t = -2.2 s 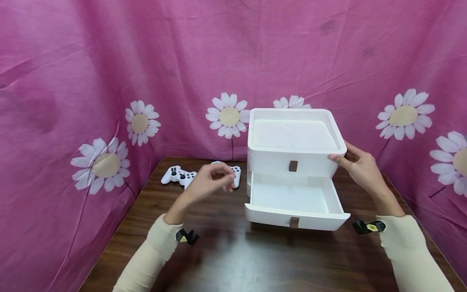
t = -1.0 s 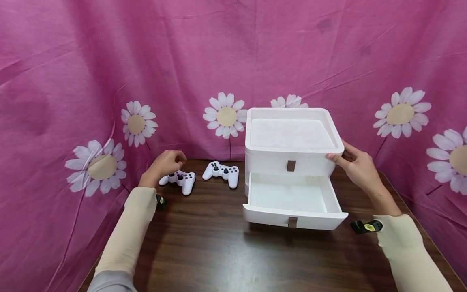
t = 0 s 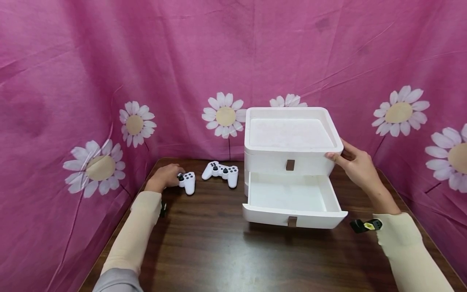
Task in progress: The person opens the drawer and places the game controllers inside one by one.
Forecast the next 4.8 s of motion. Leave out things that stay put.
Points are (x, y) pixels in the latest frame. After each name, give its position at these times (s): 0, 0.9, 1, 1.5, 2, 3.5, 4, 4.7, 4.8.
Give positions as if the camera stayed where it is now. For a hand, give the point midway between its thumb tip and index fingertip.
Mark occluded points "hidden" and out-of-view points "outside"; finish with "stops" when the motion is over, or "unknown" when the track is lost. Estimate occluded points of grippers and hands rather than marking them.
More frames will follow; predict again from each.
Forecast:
white game controller: (179, 179) (182, 183) (182, 183) (183, 185) (185, 182) (216, 173) (235, 168) (262, 169) (265, 170)
left hand: (183, 179) (186, 184) (187, 184) (188, 186) (191, 183) (224, 173) (241, 169) (268, 169) (272, 170)

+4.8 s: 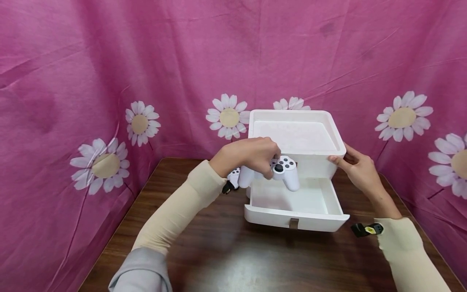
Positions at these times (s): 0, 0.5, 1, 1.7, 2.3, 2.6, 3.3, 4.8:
white game controller: (269, 170) (283, 174) (292, 181) (294, 193) (290, 197) (290, 198) (290, 197) (293, 196)
left hand: (275, 171) (290, 175) (300, 179) (302, 190) (300, 198) (300, 199) (301, 198) (304, 205)

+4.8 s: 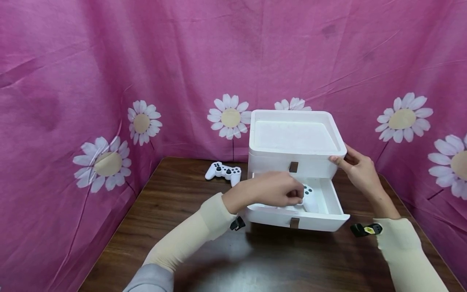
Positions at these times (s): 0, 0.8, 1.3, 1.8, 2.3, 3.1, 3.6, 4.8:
white drawer with brown tab: (295, 216) (295, 216) (295, 216) (295, 216) (296, 216) (296, 214) (294, 204) (291, 186)
left hand: (305, 204) (301, 227) (295, 236) (301, 237) (309, 235) (310, 228) (306, 214) (303, 194)

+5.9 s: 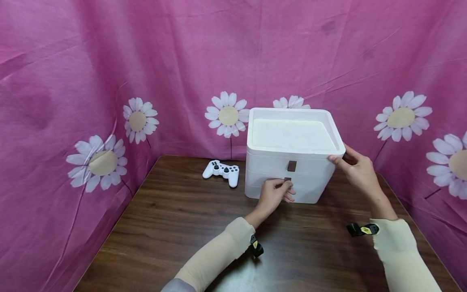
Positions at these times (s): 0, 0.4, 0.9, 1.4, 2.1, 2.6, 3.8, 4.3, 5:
white drawer with brown tab: (295, 195) (295, 195) (295, 195) (285, 195) (286, 197) (286, 202) (289, 222) (289, 228) (289, 229)
left hand: (299, 185) (293, 189) (288, 201) (295, 201) (295, 204) (295, 210) (299, 233) (299, 241) (298, 244)

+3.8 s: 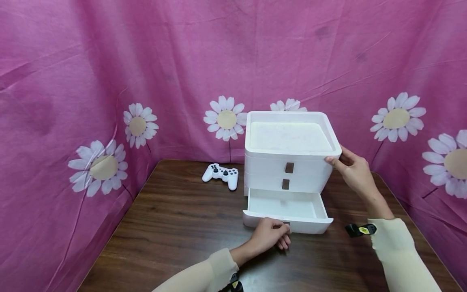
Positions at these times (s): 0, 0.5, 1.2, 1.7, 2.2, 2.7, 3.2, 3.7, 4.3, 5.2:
left hand: (297, 234) (297, 241) (297, 244) (281, 238) (251, 205) (232, 178) (228, 169) (228, 172) (231, 175) (229, 180)

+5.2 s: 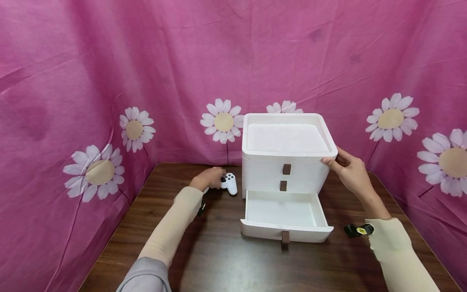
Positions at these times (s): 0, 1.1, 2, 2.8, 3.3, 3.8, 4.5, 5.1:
white game controller: (220, 181) (214, 183) (215, 183) (223, 184) (239, 185) (254, 187) (273, 193) (285, 201)
left hand: (226, 182) (222, 184) (222, 183) (232, 185) (246, 187) (260, 187) (282, 194) (294, 201)

